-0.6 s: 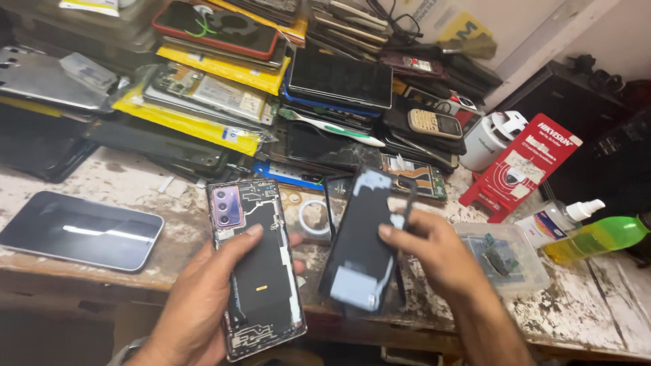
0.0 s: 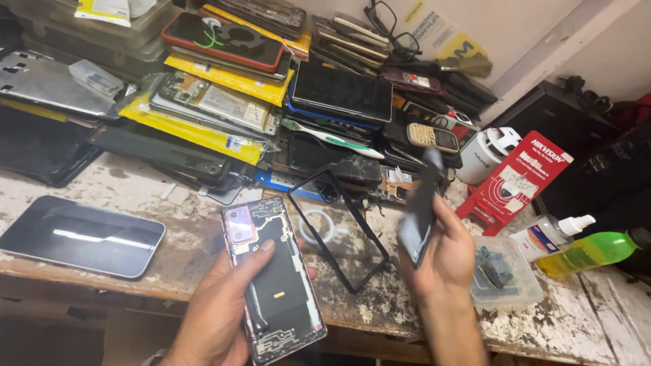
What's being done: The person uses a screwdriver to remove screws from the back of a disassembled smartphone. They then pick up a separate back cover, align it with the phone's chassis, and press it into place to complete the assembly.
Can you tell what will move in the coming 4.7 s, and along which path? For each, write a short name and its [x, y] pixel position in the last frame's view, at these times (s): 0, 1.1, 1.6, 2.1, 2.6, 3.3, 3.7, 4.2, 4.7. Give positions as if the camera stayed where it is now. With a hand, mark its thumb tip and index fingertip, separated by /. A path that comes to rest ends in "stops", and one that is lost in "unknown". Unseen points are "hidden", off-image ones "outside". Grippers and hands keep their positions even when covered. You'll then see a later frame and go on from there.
smartphone body with pink camera module: [273, 280] [289, 241] [280, 244] [259, 242] [243, 244] [228, 230] [234, 227] [236, 236] [238, 236]
mauve phone back cover: [421, 208] [290, 237] [279, 240] [261, 242] [243, 242] [229, 228] [233, 225] [236, 233] [238, 234]
clear phone case with black rim: [338, 231] [338, 231] [338, 231] [338, 231] [327, 230] [370, 215] [272, 244] [255, 230] [248, 233]
left hand: [265, 244]/[279, 231] [241, 237]/[286, 210] [263, 240]/[278, 206] [251, 227]/[264, 189] [237, 233]/[244, 192] [210, 220]/[226, 179] [205, 215]/[222, 176] [228, 227]/[238, 191] [216, 221]/[234, 198]
right hand: [439, 202]/[427, 191] [262, 269]/[290, 210] [261, 277]/[281, 218] [326, 277]/[317, 286] [320, 264]/[361, 194] [406, 226]/[374, 188] [263, 273]/[286, 209] [243, 294]/[246, 215] [241, 289]/[242, 218]

